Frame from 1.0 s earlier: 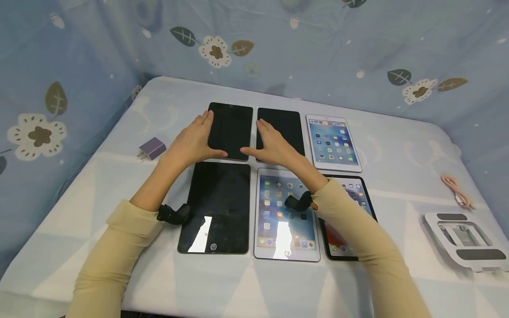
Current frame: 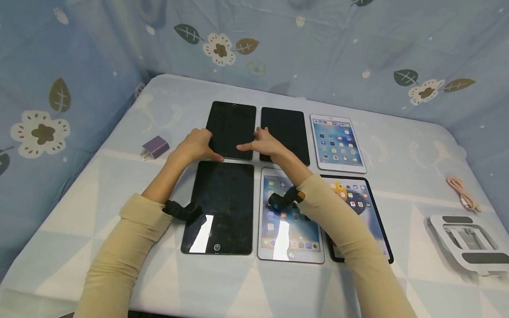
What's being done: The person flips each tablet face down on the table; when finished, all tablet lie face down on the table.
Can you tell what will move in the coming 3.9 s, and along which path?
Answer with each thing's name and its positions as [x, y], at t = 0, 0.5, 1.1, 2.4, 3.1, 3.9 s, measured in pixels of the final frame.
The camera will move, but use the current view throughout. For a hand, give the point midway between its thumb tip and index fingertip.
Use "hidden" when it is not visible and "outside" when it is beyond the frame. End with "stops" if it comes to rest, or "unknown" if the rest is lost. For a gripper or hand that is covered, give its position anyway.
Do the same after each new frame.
black-front tablet with gray back: [231, 130] [236, 123] [249, 119] [254, 114] [242, 115] [236, 119]
left hand: [213, 149] [224, 148] [238, 146] [249, 133] [233, 121] [216, 138]
right hand: [244, 139] [252, 128] [259, 121] [252, 120] [240, 135] [236, 144]

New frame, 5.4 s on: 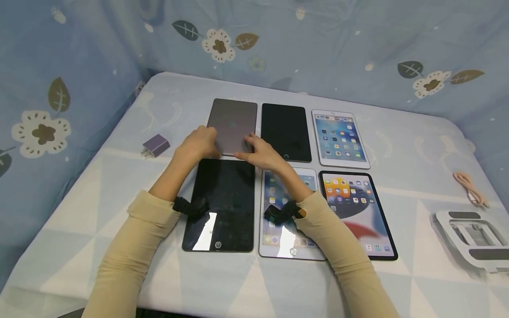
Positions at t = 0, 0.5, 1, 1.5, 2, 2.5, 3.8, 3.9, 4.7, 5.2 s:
black-front tablet with gray back: [285, 132] [285, 132] [286, 132] [287, 132] [289, 124] [300, 120] [312, 122] [311, 122] [305, 118] [294, 119]
left hand: [214, 150] [259, 141] [265, 148] [266, 150] [270, 156] [284, 157] [302, 159] [303, 156] [309, 122] [291, 131]
right hand: [238, 144] [274, 140] [304, 147] [303, 149] [310, 133] [317, 124] [323, 126] [322, 126] [310, 123] [293, 137]

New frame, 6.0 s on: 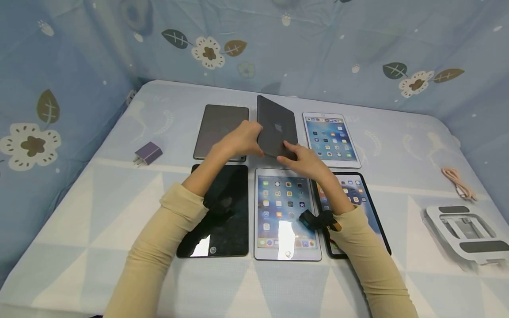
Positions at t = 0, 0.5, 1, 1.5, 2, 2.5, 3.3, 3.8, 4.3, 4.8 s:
white-front tablet with gold back: [331, 140] [331, 140] [331, 140] [331, 140] [331, 140] [330, 140] [332, 131] [343, 127] [344, 127] [339, 126]
left hand: [261, 147] [260, 157] [261, 157] [268, 156] [303, 159] [316, 169] [314, 165] [328, 166] [336, 162] [351, 139]
right hand: [280, 149] [283, 154] [285, 153] [296, 148] [335, 151] [349, 159] [358, 141] [368, 133] [364, 130] [354, 130]

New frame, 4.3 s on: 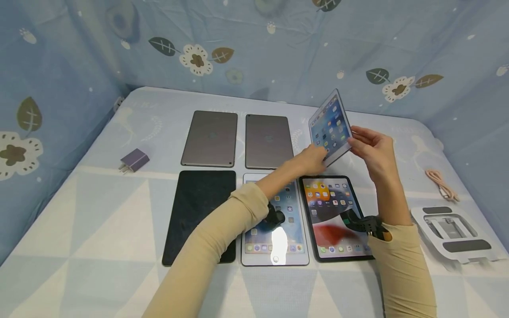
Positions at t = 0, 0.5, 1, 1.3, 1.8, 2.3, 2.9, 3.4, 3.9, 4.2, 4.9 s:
white-front tablet with gold back: [330, 131] [325, 130] [322, 129] [318, 129] [307, 129] [307, 133] [318, 141] stops
left hand: [324, 164] [337, 141] [333, 132] [326, 131] [306, 139] [296, 148] [303, 159] [303, 166] [303, 164] [271, 158] [203, 181]
right hand: [349, 132] [338, 132] [330, 142] [324, 147] [310, 150] [309, 154] [320, 160] [322, 163] [314, 158] [283, 162] [229, 185]

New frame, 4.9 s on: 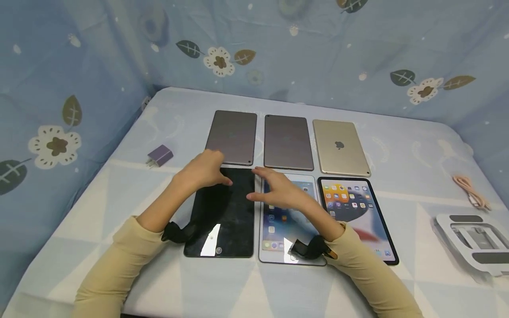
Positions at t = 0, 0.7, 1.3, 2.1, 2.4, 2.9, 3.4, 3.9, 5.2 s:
black-front tablet with gray back: [222, 211] [223, 210] [224, 206] [236, 189] [242, 187] [247, 186] [243, 186] [230, 194] [228, 204]
left hand: [224, 178] [216, 189] [221, 186] [235, 171] [241, 172] [245, 171] [240, 160] [215, 164] [207, 179]
right hand: [248, 183] [250, 187] [249, 180] [250, 161] [248, 161] [248, 160] [245, 166] [244, 187] unknown

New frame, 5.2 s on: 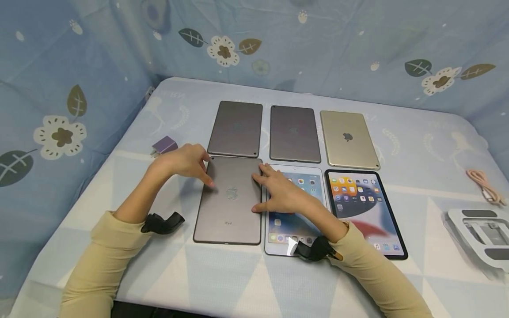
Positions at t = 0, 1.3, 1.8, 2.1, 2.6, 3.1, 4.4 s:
white tablet with lit screen: [297, 209] [297, 209] [297, 211] [297, 211] [298, 205] [317, 198] [337, 193]
left hand: [210, 173] [259, 185] [275, 198] [275, 204] [280, 191] [301, 186] [326, 187]

